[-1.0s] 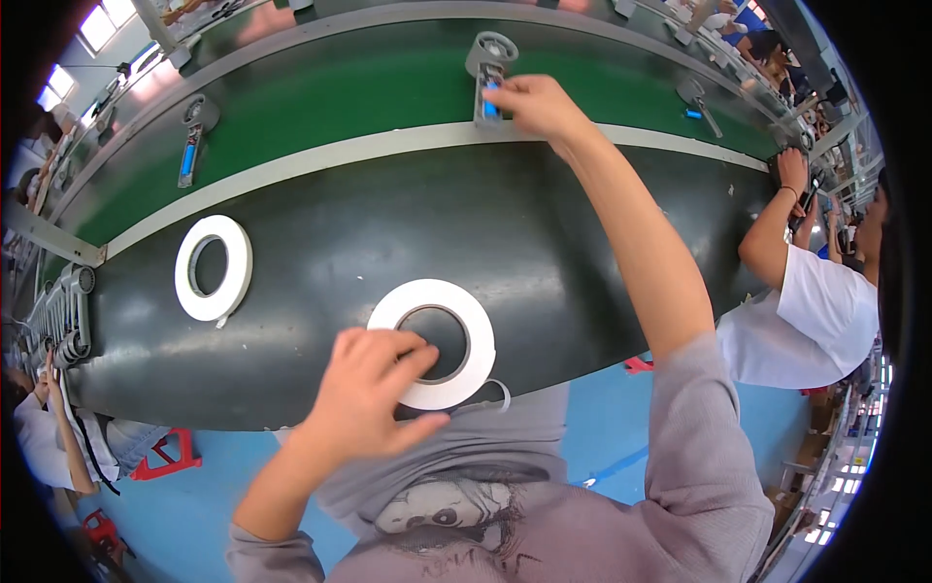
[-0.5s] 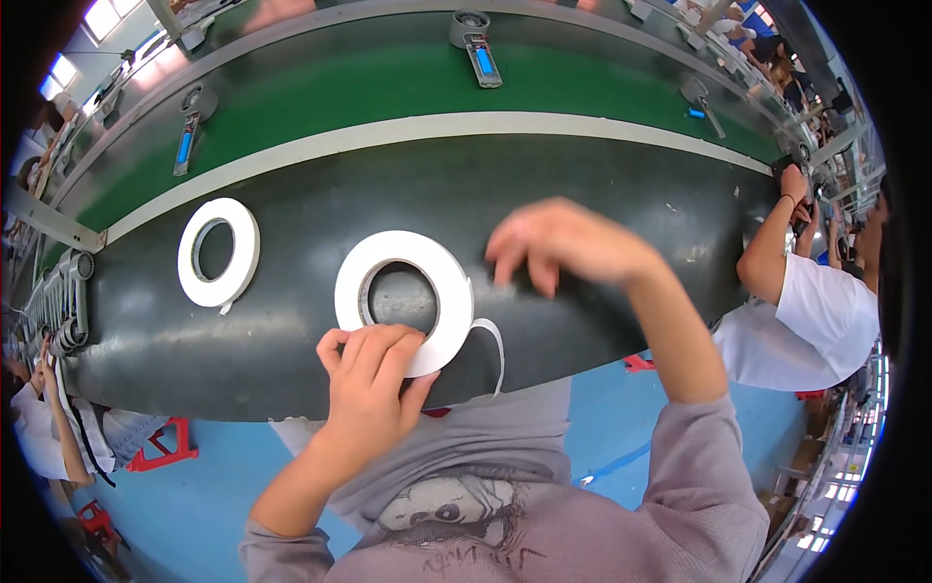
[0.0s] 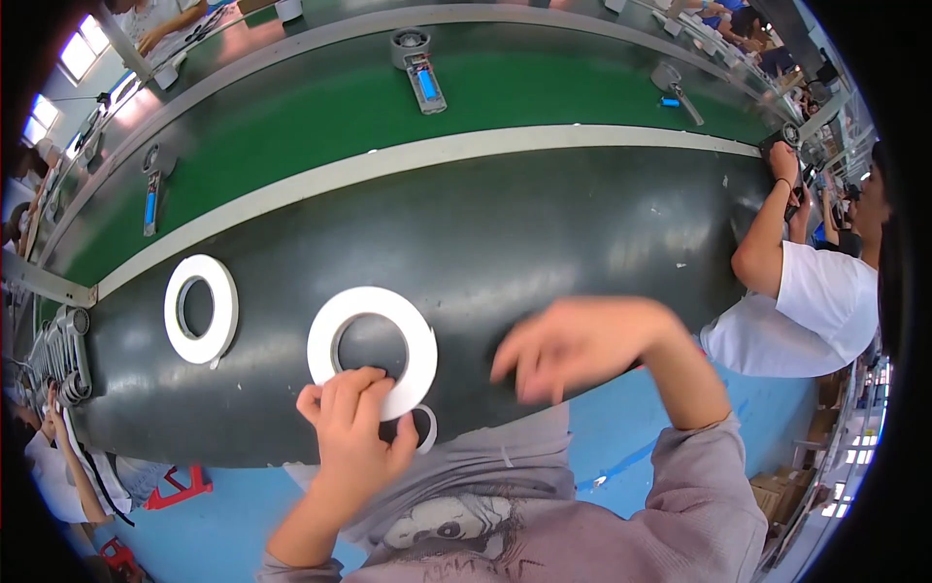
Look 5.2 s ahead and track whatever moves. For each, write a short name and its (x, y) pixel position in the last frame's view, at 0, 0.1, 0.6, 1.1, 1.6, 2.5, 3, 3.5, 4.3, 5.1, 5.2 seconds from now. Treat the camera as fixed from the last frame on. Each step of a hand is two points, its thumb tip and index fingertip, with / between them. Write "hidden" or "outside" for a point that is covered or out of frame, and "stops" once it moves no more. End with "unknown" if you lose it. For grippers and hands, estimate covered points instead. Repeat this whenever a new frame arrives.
white tape roll: (371, 351) (374, 357) (389, 373) (399, 356) (395, 338) (395, 338) (395, 338) (395, 338) (451, 334) (480, 360) (481, 370)
gray handheld fan body: (676, 92) (676, 92) (682, 104) (672, 108) (631, 299) (658, 280) (694, 279) (694, 271) (672, 254) (658, 248) (660, 248)
blue cylindrical battery: (670, 102) (670, 102) (670, 102) (661, 125) (597, 347) (587, 351) (569, 343) (579, 330) (569, 327) (591, 291) (604, 288)
left hand: (401, 419)/(390, 385) (409, 423)/(394, 388) (412, 437)/(401, 403) (417, 426)/(407, 392) (562, 332)/(563, 325) (579, 317)/(575, 325) (563, 301)/(553, 333) (570, 314)/(561, 325) (484, 411)/(491, 367) (537, 421)/(534, 376) (530, 429)/(526, 381)
right hand: (537, 372)/(519, 360) (597, 205)/(584, 198) (703, 127)/(707, 125) (697, 130)/(688, 139) (622, 312)/(601, 321) (606, 320)/(605, 306) (571, 371)/(579, 329) (576, 365)/(575, 299) (567, 366)/(560, 301) (580, 331)/(586, 270) (589, 322)/(590, 264)

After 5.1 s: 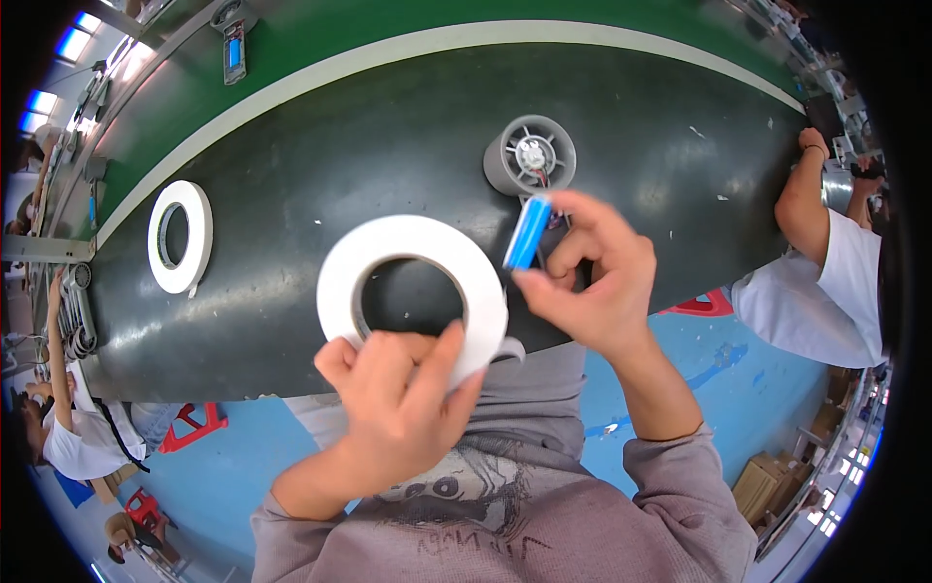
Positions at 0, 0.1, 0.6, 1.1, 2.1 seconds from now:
white tape roll: (412, 299) (415, 310) (378, 259) stops
gray handheld fan body: (536, 192) (534, 190) (533, 202) (542, 225) (545, 222)
blue cylindrical battery: (527, 233) (543, 231) (512, 285) (542, 289) (539, 276)
left hand: (467, 376)/(455, 329) (461, 382)/(450, 331) (539, 161)/(519, 93) (550, 208)/(557, 132) (542, 207)/(551, 128)
right hand: (528, 278)/(540, 202) (537, 269)/(548, 195) (533, 324)/(518, 242) (561, 318)/(552, 265) (539, 280)/(554, 245)

